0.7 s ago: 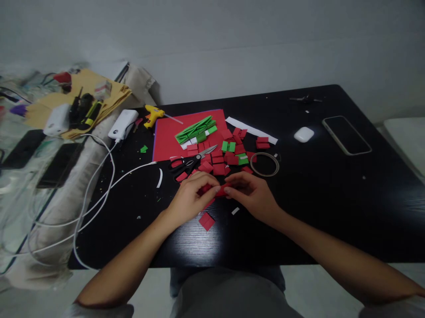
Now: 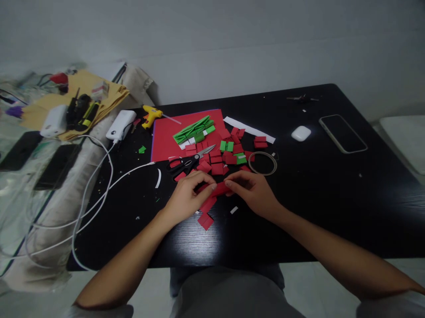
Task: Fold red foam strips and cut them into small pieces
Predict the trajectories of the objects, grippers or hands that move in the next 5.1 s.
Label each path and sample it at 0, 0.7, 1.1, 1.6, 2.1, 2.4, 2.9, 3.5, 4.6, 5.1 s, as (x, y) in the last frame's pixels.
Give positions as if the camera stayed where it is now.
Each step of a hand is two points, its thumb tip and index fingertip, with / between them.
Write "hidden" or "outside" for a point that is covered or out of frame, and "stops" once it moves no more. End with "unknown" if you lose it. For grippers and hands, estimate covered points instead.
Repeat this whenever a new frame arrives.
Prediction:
red foam strip: (216, 192) (215, 193) (216, 194) (220, 195) (221, 196) (222, 197) (225, 199) (222, 194) (223, 194) (223, 189)
left hand: (214, 185)/(216, 187) (215, 186)/(216, 186) (215, 185)/(216, 185) (216, 187)/(213, 188) (217, 186)/(216, 183) (216, 186)/(216, 180) (216, 189)/(219, 180) (214, 187)/(217, 186) (219, 188)/(217, 185) (218, 186)/(211, 177)
right hand: (223, 183)/(224, 182) (224, 181)/(225, 181) (226, 180)/(226, 180) (225, 182)/(228, 173) (225, 187)/(223, 182) (227, 193)/(222, 180) (225, 188)/(223, 180) (227, 190)/(224, 183) (223, 188)/(225, 178) (224, 186)/(226, 180)

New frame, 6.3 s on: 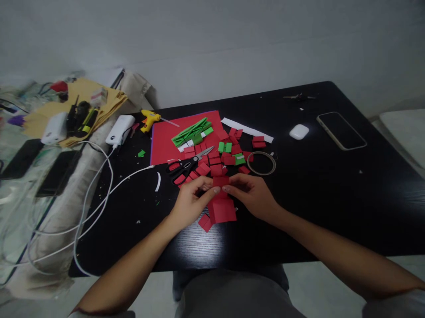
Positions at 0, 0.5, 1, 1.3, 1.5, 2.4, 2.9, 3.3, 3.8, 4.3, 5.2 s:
left hand: (219, 190)/(217, 191) (219, 190)/(214, 193) (222, 194)/(219, 190) (221, 194)/(219, 192) (220, 195)/(219, 192) (225, 198)/(215, 203) (224, 195)/(218, 201) (224, 195)/(222, 198) (222, 193)/(222, 197) (224, 197)/(223, 201) (215, 180)/(220, 185)

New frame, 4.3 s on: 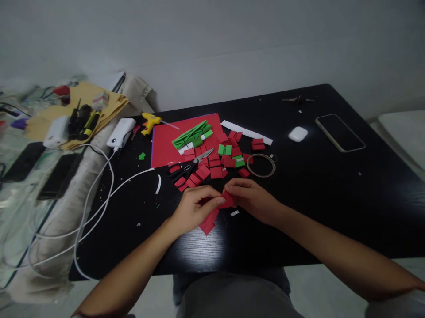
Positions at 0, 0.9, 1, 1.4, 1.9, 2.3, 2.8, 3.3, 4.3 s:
red foam strip: (218, 204) (215, 196) (217, 198) (225, 182) (225, 186) (225, 193) (224, 196) (226, 196) (222, 195)
left hand: (224, 198)/(223, 203) (215, 182)/(220, 186) (215, 180)/(221, 185) (213, 192)/(216, 183) (215, 186)/(211, 191) (219, 190)/(214, 188) (214, 188)/(218, 187) (211, 188)/(217, 190) (216, 187)/(216, 189)
right hand: (224, 187)/(225, 194) (218, 197)/(224, 192) (220, 193)/(224, 190) (228, 179)/(231, 178) (238, 186)/(228, 172) (221, 192)/(222, 185) (226, 188)/(221, 185) (234, 187)/(225, 185) (222, 191)/(220, 185)

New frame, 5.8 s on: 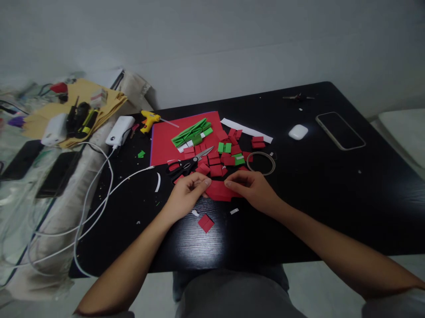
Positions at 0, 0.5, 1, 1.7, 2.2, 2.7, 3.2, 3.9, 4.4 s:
red foam strip: (220, 190) (220, 189) (226, 197) (224, 196) (214, 199) (214, 192) (219, 190) stops
left hand: (212, 180)/(211, 187) (212, 181)/(212, 184) (218, 188)/(219, 190) (218, 187)/(218, 189) (217, 185)/(215, 187) (220, 190)/(215, 185) (216, 188)/(215, 185) (211, 186)/(218, 188) (218, 187)/(215, 181)
right hand: (224, 183)/(224, 185) (224, 182)/(224, 183) (219, 189)/(221, 192) (220, 189)/(221, 191) (216, 200)/(220, 192) (220, 193)/(225, 182) (223, 186)/(224, 182) (221, 191)/(223, 186) (223, 187)/(229, 180)

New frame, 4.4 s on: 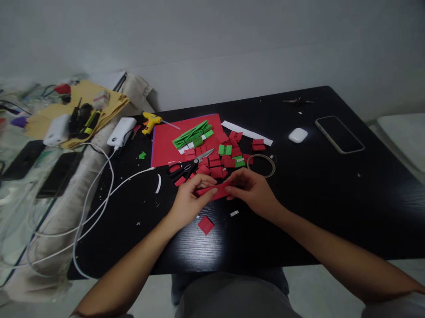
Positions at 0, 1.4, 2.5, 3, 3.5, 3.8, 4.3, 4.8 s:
red foam strip: (218, 191) (221, 188) (218, 201) (215, 201) (221, 194) (222, 189) (221, 189) (219, 184)
left hand: (218, 189)/(216, 183) (214, 185)/(214, 188) (215, 196)/(222, 186) (220, 188)/(219, 186) (214, 197)/(221, 177) (219, 197)/(217, 176) (219, 198)/(210, 181) (221, 195)/(209, 183)
right hand: (224, 189)/(229, 182) (227, 180)/(237, 176) (229, 180)/(221, 181) (223, 189)/(223, 179) (226, 182)/(227, 177) (226, 183)/(226, 178) (227, 182)/(233, 177) (222, 195)/(230, 185)

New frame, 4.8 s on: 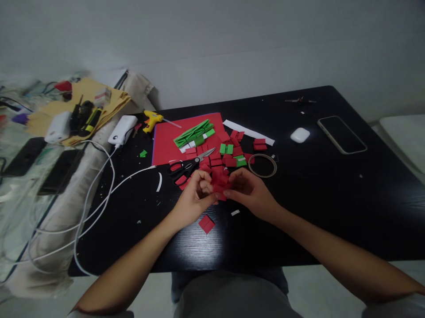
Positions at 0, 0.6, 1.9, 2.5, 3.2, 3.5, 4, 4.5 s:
red foam strip: (220, 184) (220, 182) (222, 188) (223, 195) (221, 180) stops
left hand: (222, 194)/(210, 182) (221, 188)/(212, 184) (219, 190)/(214, 195) (220, 191)/(218, 191) (214, 191)/(219, 189) (220, 192)/(218, 192) stops
right hand: (223, 195)/(231, 184) (223, 197)/(232, 180) (222, 194)/(224, 185) (222, 194)/(223, 188) (226, 192)/(224, 188) (224, 195)/(224, 189) (224, 190)/(228, 187) (225, 194)/(224, 191)

